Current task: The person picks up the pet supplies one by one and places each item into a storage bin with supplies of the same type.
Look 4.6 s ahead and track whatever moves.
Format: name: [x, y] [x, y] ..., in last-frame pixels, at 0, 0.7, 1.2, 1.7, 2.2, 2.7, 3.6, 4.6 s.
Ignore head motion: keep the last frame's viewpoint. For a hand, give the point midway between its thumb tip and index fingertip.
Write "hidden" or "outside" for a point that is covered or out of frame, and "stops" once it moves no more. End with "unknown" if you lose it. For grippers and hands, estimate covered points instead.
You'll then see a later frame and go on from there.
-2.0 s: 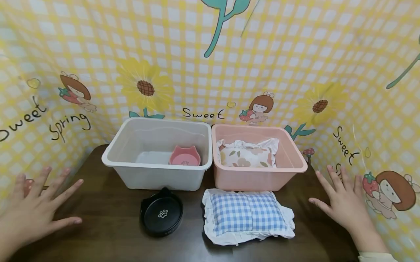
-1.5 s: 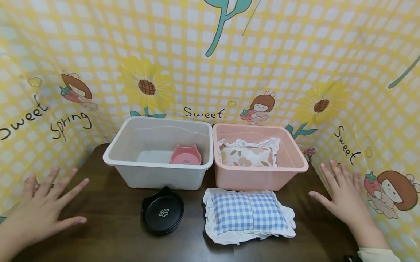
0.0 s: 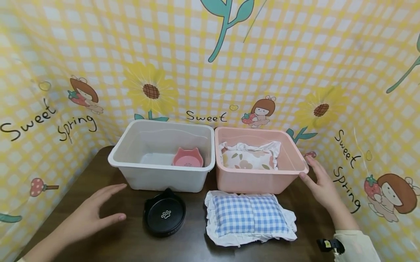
black cat-ear pet bowl with paw print: [165, 214] [165, 214] [164, 214] [165, 214] [161, 222] [159, 226] [157, 206] [139, 140]
left hand: [119, 199] [139, 200] [145, 202] [143, 203] [143, 204] [144, 205] [148, 181] [138, 116]

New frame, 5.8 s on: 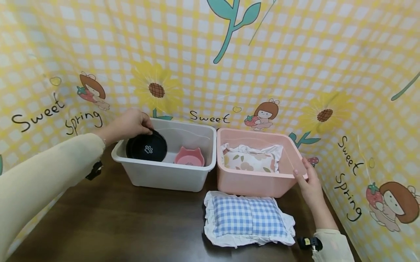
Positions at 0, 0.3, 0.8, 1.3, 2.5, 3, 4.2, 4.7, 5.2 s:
black cat-ear pet bowl with paw print: [147, 148] [150, 152] [154, 156] [155, 157] [155, 156] [159, 156] stops
left hand: [147, 132] [149, 137] [150, 142] [150, 146] [152, 146] [155, 136] [157, 136] [154, 142] [164, 172]

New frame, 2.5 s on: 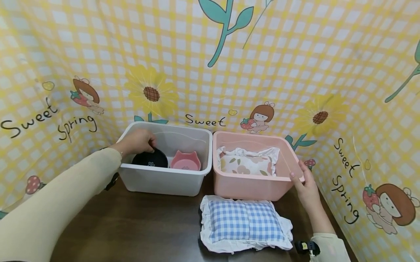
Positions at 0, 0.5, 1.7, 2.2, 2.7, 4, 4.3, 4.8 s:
left hand: [148, 150] [151, 140] [151, 140] [148, 146] [158, 177] [195, 221] [200, 226] [207, 232]

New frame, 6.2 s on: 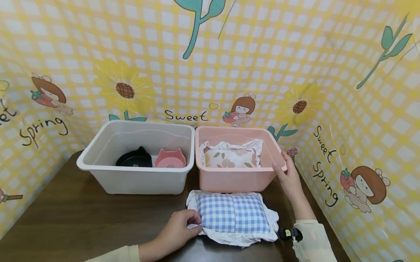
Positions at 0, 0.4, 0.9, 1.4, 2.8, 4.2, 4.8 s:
blue gingham pillow with white ruffle: [232, 215] [231, 216] [228, 218] [229, 226] [220, 205] [238, 135] [238, 129]
left hand: [195, 225] [194, 223] [192, 221] [192, 216] [181, 176] [196, 108] [211, 105]

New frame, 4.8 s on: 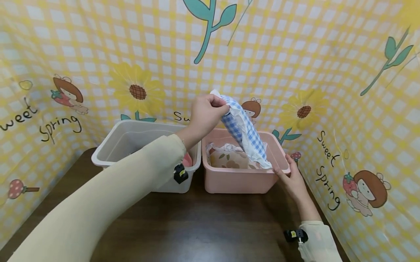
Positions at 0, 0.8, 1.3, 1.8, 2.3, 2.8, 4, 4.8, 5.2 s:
blue gingham pillow with white ruffle: [244, 131] [248, 135] [250, 138] [251, 143] [246, 144] [242, 148] [240, 157] stops

